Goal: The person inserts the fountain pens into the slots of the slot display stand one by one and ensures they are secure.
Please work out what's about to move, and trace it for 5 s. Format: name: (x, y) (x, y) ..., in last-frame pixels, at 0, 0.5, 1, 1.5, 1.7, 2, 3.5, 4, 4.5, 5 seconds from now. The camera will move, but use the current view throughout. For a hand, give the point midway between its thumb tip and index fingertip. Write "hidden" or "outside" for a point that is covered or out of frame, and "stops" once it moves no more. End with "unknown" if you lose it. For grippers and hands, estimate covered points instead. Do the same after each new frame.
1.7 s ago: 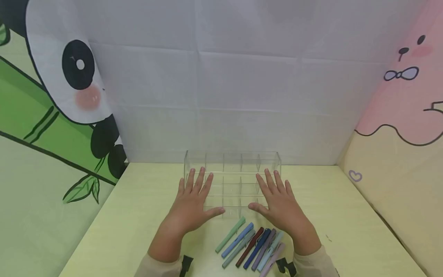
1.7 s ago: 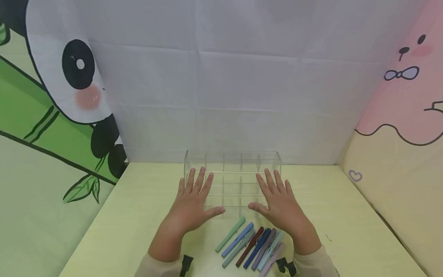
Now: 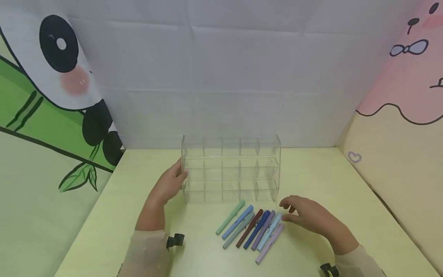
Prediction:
lavender fountain pen: (270, 244) (269, 245) (270, 235) (260, 188) (254, 163) (244, 145) (222, 143) stops
right hand: (273, 212) (273, 231) (276, 223) (265, 173) (258, 149) (251, 130) (223, 134) (250, 130) (262, 193) (273, 222)

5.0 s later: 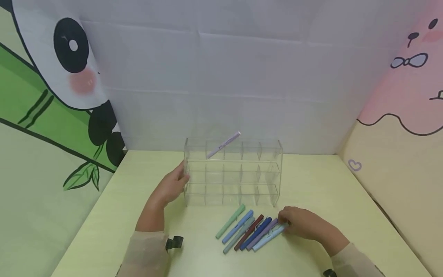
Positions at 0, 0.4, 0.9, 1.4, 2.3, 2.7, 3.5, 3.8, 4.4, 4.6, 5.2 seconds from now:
light blue fountain pen: (270, 237) (269, 239) (272, 224) (269, 162) (254, 140) (246, 145) (243, 147) stops
right hand: (274, 227) (275, 231) (275, 209) (273, 152) (258, 130) (251, 136) (246, 138) (254, 131) (263, 188) (262, 211) (265, 224)

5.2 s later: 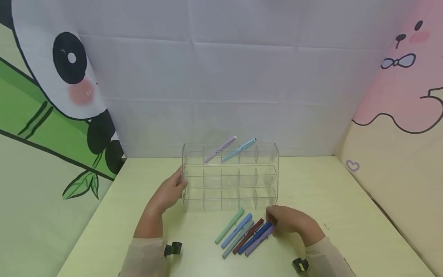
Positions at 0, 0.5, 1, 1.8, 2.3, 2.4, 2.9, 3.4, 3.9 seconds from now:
purple fountain pen: (261, 240) (261, 240) (263, 238) (267, 220) (273, 182) (274, 171) (273, 135) (273, 136) (262, 144)
right hand: (265, 227) (269, 228) (271, 227) (266, 200) (273, 163) (275, 153) (279, 121) (281, 124) (268, 132)

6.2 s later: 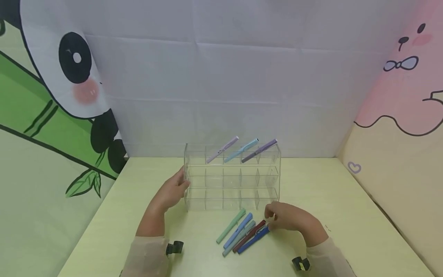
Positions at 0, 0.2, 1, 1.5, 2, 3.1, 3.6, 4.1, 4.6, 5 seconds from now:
dark blue fountain pen: (255, 239) (255, 239) (256, 236) (256, 230) (260, 218) (243, 162) (228, 168) (224, 172) stops
right hand: (260, 222) (261, 227) (264, 223) (258, 213) (256, 200) (252, 152) (235, 158) (231, 163) stops

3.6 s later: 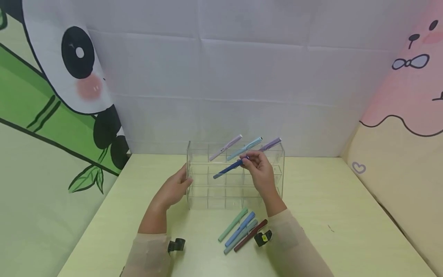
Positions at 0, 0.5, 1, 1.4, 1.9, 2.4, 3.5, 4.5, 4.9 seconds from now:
dark red fountain pen: (251, 235) (251, 235) (251, 235) (251, 235) (251, 235) (251, 235) (253, 230) (263, 192) (262, 174)
right hand: (239, 157) (234, 162) (231, 162) (233, 160) (253, 179) (255, 221) (255, 216) (264, 177) (269, 162)

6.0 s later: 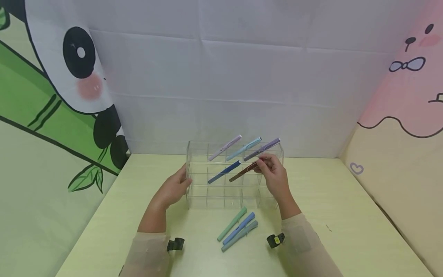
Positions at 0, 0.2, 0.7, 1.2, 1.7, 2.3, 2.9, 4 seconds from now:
gray-green fountain pen: (240, 235) (240, 235) (240, 235) (240, 235) (240, 235) (240, 235) (241, 236) (264, 191)
right hand: (252, 160) (250, 161) (248, 164) (248, 163) (256, 162) (247, 220) (252, 226) (268, 172)

